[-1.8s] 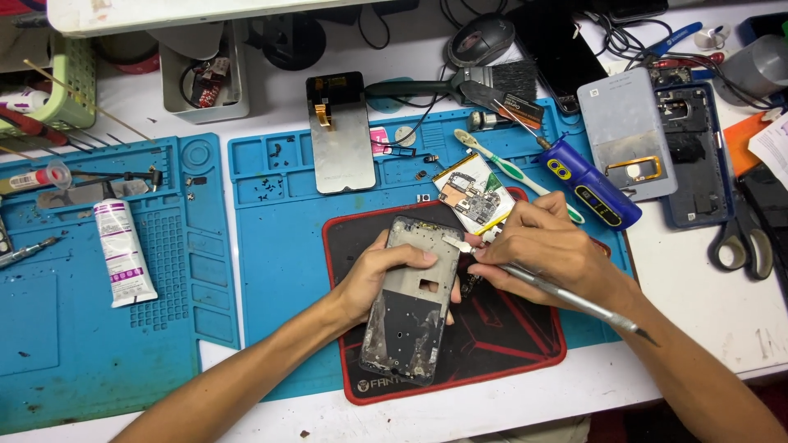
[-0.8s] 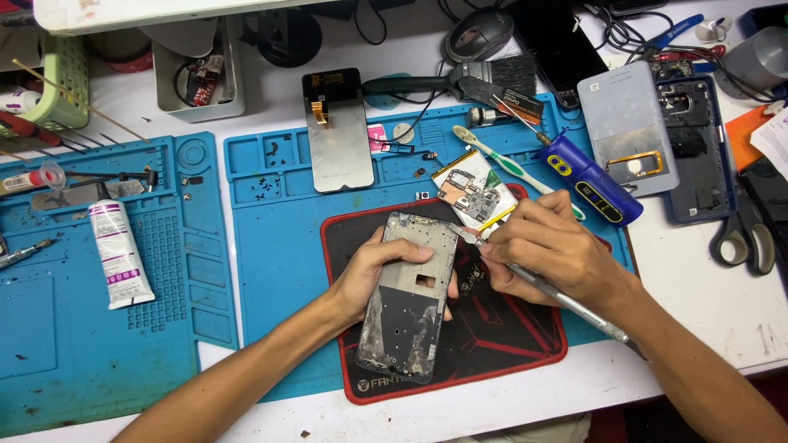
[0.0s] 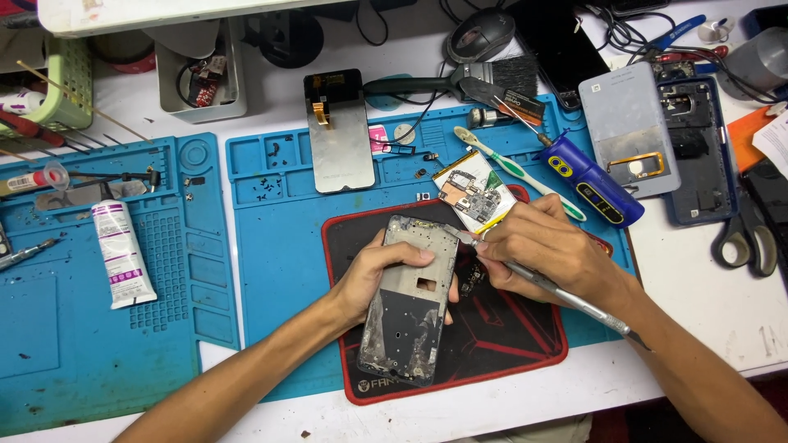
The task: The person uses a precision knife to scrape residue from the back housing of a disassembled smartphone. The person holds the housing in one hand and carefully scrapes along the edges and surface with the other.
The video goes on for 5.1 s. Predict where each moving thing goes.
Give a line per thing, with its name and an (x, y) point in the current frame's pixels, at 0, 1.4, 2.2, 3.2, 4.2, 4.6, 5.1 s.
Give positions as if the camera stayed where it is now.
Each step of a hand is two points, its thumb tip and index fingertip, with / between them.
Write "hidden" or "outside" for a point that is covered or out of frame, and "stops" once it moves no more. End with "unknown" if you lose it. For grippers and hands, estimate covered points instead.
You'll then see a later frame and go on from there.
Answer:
silver precision knife: (550, 289) (557, 286) (554, 285) (573, 274) (567, 274) (577, 276) (598, 252)
left hand: (444, 252)/(435, 237) (447, 256)/(439, 238) (447, 255)/(440, 239) (451, 255)/(441, 236) (454, 257)/(445, 240) (450, 257)/(442, 240) (429, 243)/(447, 229)
right hand: (481, 252)/(492, 269) (485, 250)/(491, 264) (482, 252)/(489, 263) (490, 246)/(495, 244) (483, 250)/(489, 249) (491, 249)/(499, 250) (506, 223)/(515, 216)

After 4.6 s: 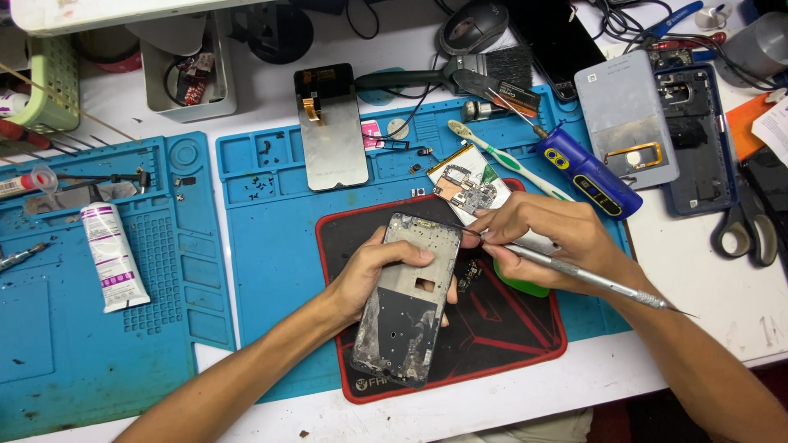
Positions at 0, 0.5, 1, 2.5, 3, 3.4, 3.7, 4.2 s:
gray and black smartphone housing: (408, 297) (406, 293) (398, 276) (418, 281) (404, 281) (404, 280) (405, 279) (400, 274)
silver precision knife: (574, 272) (595, 247) (550, 305) (576, 271) (572, 242) (536, 279) (542, 291) (542, 290)
left hand: (445, 254)/(437, 237) (423, 241)/(442, 226) (403, 229)/(441, 209) (439, 286)/(422, 239) (412, 229)/(446, 198) (413, 232)/(446, 200) (410, 228)/(440, 198) (403, 224)/(433, 194)
right hand: (486, 246)/(495, 247) (502, 219)/(510, 212) (474, 260)/(487, 266) (511, 205)/(515, 195) (482, 224)/(485, 215) (469, 246)/(473, 246) (478, 250)/(490, 257) (477, 240)/(483, 247)

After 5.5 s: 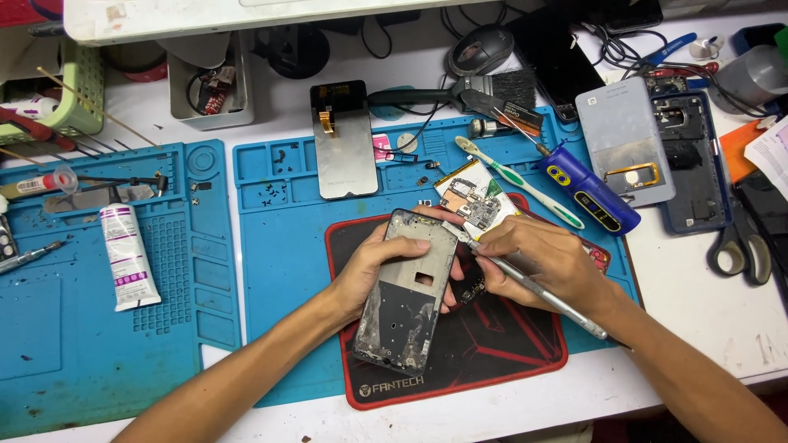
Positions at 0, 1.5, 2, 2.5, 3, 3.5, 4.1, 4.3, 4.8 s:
silver precision knife: (537, 289) (539, 285) (548, 283) (560, 285) (553, 285) (542, 285) (554, 294) stops
left hand: (430, 244)/(460, 212) (436, 252)/(450, 219) (442, 260)/(462, 232) (441, 262)/(450, 235) stops
right hand: (478, 255)/(483, 256) (479, 255)/(485, 261) (487, 248)/(491, 242) (487, 257)/(495, 258) (481, 256)/(487, 259) (473, 254)/(477, 258) (479, 255)/(487, 263) stops

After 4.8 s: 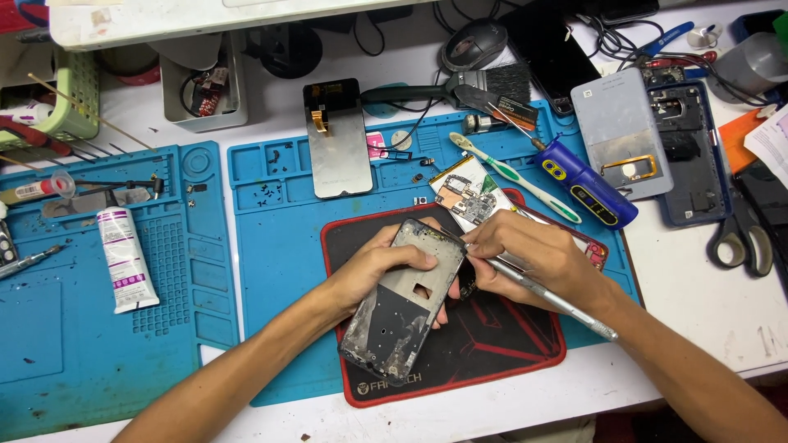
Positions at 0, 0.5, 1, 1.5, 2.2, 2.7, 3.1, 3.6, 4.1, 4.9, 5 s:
silver precision knife: (544, 294) (547, 296) (546, 299) (537, 297) (548, 301) (531, 296) (523, 298) (523, 293) (524, 293) (523, 298) (524, 291)
left hand: (438, 262)/(446, 234) (433, 262)/(448, 236) (436, 263)/(453, 239) (441, 263)/(451, 234) (440, 262)/(445, 233) (439, 263)/(450, 235) (434, 244)/(445, 221) (428, 247)/(447, 222) stops

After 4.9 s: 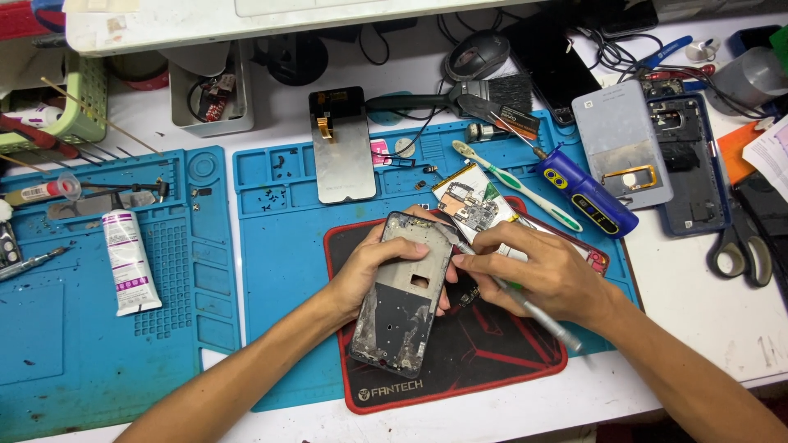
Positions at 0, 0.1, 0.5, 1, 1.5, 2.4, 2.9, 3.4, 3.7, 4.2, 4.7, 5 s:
gray and black smartphone housing: (404, 293) (405, 292) (403, 293) (403, 294) (404, 299) (410, 306) (409, 305) (410, 308) (412, 307) (411, 306) (408, 309) (403, 312)
left hand: (428, 250)/(450, 228) (429, 250)/(451, 227) (426, 251)/(449, 228) (427, 253)/(449, 232) (434, 265)/(448, 241) (441, 271)/(456, 245) (442, 272)/(457, 243) (442, 276)/(461, 257) (444, 279)/(463, 259) (441, 279)/(462, 257) (443, 280)/(462, 267) (444, 286)/(465, 272)
right hand: (476, 266)/(468, 266) (479, 263)/(468, 262) (482, 263)/(477, 263) (476, 263)/(476, 270) (472, 262)/(475, 274) (470, 263)/(477, 277) (467, 263)/(473, 275) (461, 265)/(470, 278) (465, 265)/(474, 278) (466, 268)/(478, 282) (458, 265)/(470, 278) (460, 265)/(466, 276)

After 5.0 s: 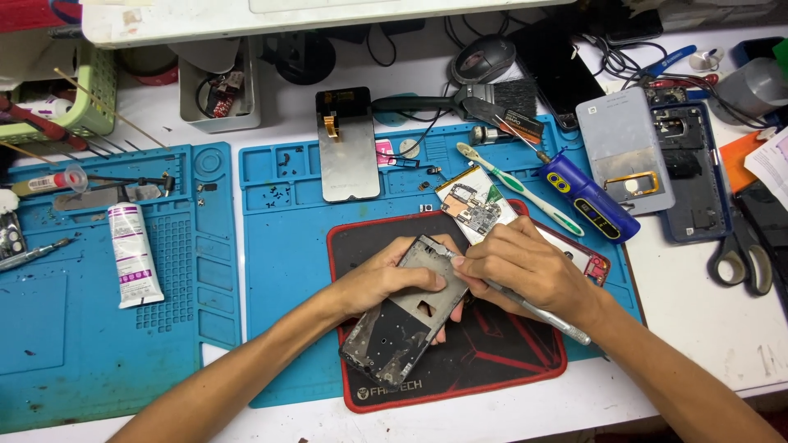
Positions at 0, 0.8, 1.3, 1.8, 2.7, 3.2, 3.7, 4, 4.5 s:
silver precision knife: (523, 305) (525, 307) (514, 310) (527, 301) (535, 292) (542, 292) (551, 291) (554, 290) (539, 297)
left hand: (447, 286)/(467, 273) (449, 275)/(464, 252) (454, 279)/(466, 254) (450, 281)/(465, 253) (450, 267)/(448, 240) (449, 265)/(447, 238) (446, 261)/(445, 236) (448, 265)/(448, 240) (451, 271)/(456, 244)
right hand: (463, 266)/(469, 277) (462, 267)/(474, 277) (457, 266)/(467, 275) (461, 265)/(468, 274) (465, 254)/(469, 255) (469, 255)/(475, 258) (476, 255)/(483, 260) (475, 257)/(481, 261) (464, 259)/(470, 262)

